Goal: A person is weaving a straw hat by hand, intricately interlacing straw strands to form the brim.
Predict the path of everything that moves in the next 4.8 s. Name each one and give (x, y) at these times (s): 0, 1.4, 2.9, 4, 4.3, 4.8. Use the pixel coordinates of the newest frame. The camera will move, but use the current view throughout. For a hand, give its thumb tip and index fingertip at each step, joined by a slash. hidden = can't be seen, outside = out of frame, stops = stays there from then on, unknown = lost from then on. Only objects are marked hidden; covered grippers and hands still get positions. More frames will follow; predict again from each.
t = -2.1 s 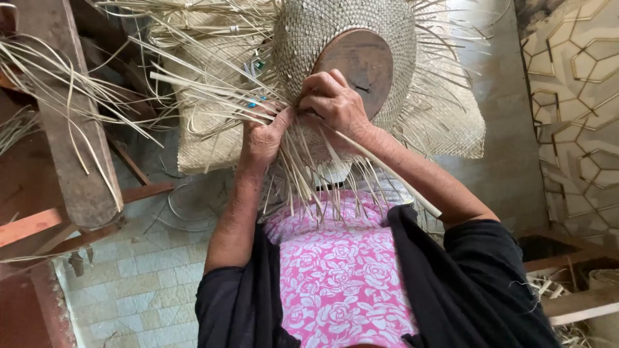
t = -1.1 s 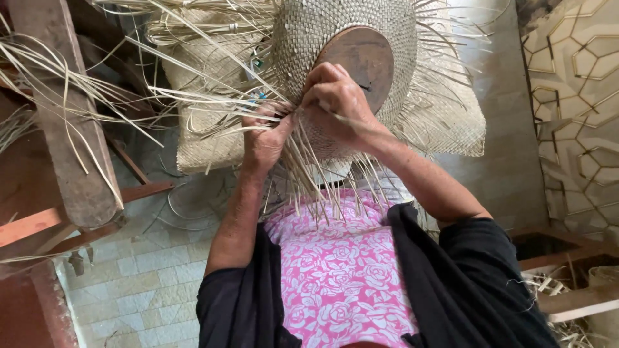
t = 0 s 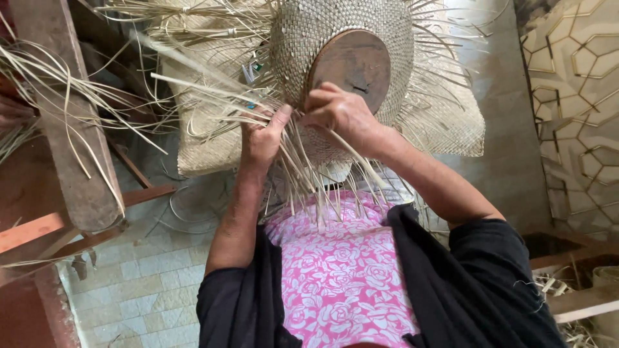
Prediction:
left hand: (291, 109)/(276, 116) (258, 120)/(279, 125) (280, 103)/(278, 102) (311, 110)/(293, 106) (312, 113)/(304, 108) (277, 132)/(275, 130)
right hand: (308, 128)/(312, 132) (286, 97)/(295, 109) (259, 162)/(263, 163) (357, 74)/(366, 94) stops

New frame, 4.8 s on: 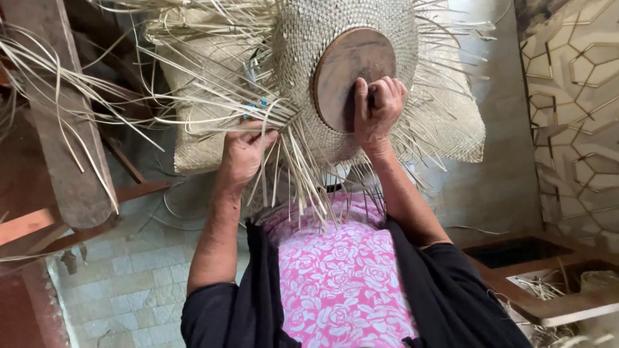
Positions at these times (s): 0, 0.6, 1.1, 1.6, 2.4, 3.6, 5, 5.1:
left hand: (277, 133)/(275, 132) (281, 139)/(281, 131) (281, 136)/(278, 147) (282, 140)/(270, 151) (280, 133)/(272, 137) (281, 129)/(282, 130) (284, 125)/(280, 123) (284, 125)/(276, 121)
right hand: (359, 79)/(368, 98) (310, 126)/(309, 146) (317, 115)/(308, 131) (273, 139)/(275, 136) (265, 123)/(270, 121) (275, 142)/(276, 137) (288, 146)/(291, 142) (290, 148)/(293, 144)

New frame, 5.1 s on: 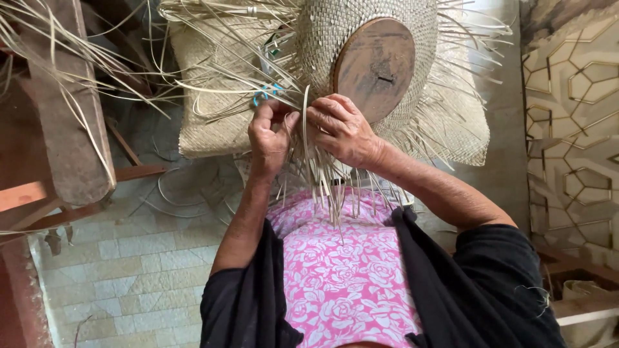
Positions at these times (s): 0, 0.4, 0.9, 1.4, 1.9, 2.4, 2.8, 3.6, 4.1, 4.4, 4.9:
left hand: (299, 113)/(291, 108) (302, 113)/(300, 113) (298, 120)/(298, 122) (300, 113)/(292, 133) (299, 114)/(298, 114) (301, 112)/(300, 115) (304, 107)/(297, 111) (299, 115)/(285, 131) (299, 102)/(291, 123) (308, 113)/(299, 108) (301, 107)/(299, 105)
right hand: (308, 135)/(309, 132) (311, 134)/(307, 130) (286, 98)/(294, 102) (289, 90)/(302, 99) (294, 114)/(299, 117) (297, 126)/(299, 125) (311, 125)/(305, 120) (267, 99)/(279, 92) (303, 118)/(303, 127) (307, 105)/(299, 106) (312, 123)/(312, 126)

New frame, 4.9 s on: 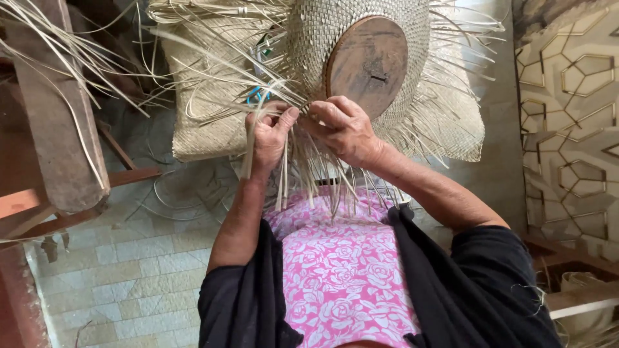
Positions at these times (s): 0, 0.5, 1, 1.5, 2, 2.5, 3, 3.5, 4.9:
left hand: (296, 109)/(294, 107) (296, 113)/(298, 117) (301, 108)/(296, 109) (306, 110)/(299, 107) (297, 113)/(292, 108) (306, 106)/(298, 100) (307, 101)/(300, 105) (263, 104)/(291, 96) (306, 101)/(295, 115)
right hand: (307, 125)/(307, 128) (284, 99)/(295, 96) (322, 116)/(305, 122) (281, 105)/(291, 102) (300, 114)/(306, 119) (315, 110)/(316, 109) (314, 113)/(316, 117) (293, 100)/(299, 96) (299, 94)/(303, 88)

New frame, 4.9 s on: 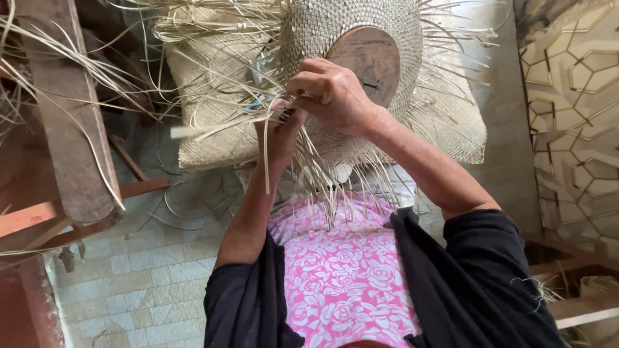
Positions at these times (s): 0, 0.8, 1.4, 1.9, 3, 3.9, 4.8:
left hand: (301, 107)/(291, 121) (302, 107)/(293, 108) (303, 107)/(296, 108) (301, 109)/(297, 112) (290, 105)/(301, 97) (289, 117)/(282, 120) (310, 106)/(291, 111)
right hand: (293, 100)/(296, 94) (296, 107)/(294, 104) (309, 109)/(310, 115) (289, 99)/(291, 100) (295, 161)/(297, 167) (324, 161)/(325, 174) (315, 93)/(309, 94)

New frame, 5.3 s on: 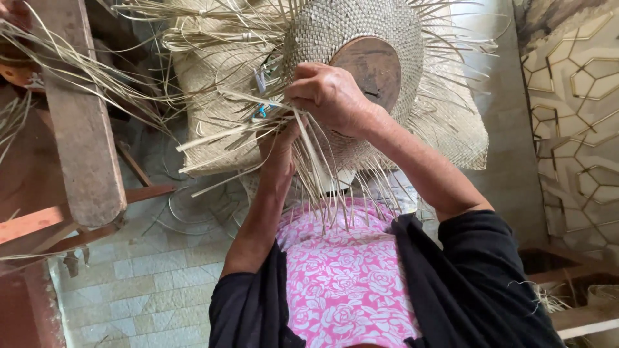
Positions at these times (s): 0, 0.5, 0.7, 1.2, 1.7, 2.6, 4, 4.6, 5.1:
left hand: (304, 118)/(294, 101) (302, 119)/(288, 110) (307, 124)/(287, 128) (303, 115)/(284, 99) (234, 147)/(211, 139) (300, 129)/(291, 132) (295, 105)/(292, 114) (291, 130)/(287, 130) (289, 130)/(287, 129)
right hand: (285, 97)/(292, 103) (271, 89)/(271, 97) (272, 91)/(269, 101) (281, 79)/(286, 92) (331, 100)/(327, 100) (323, 116)/(319, 116) (264, 167)/(271, 167) (332, 135)/(328, 140) (303, 133)/(304, 142)

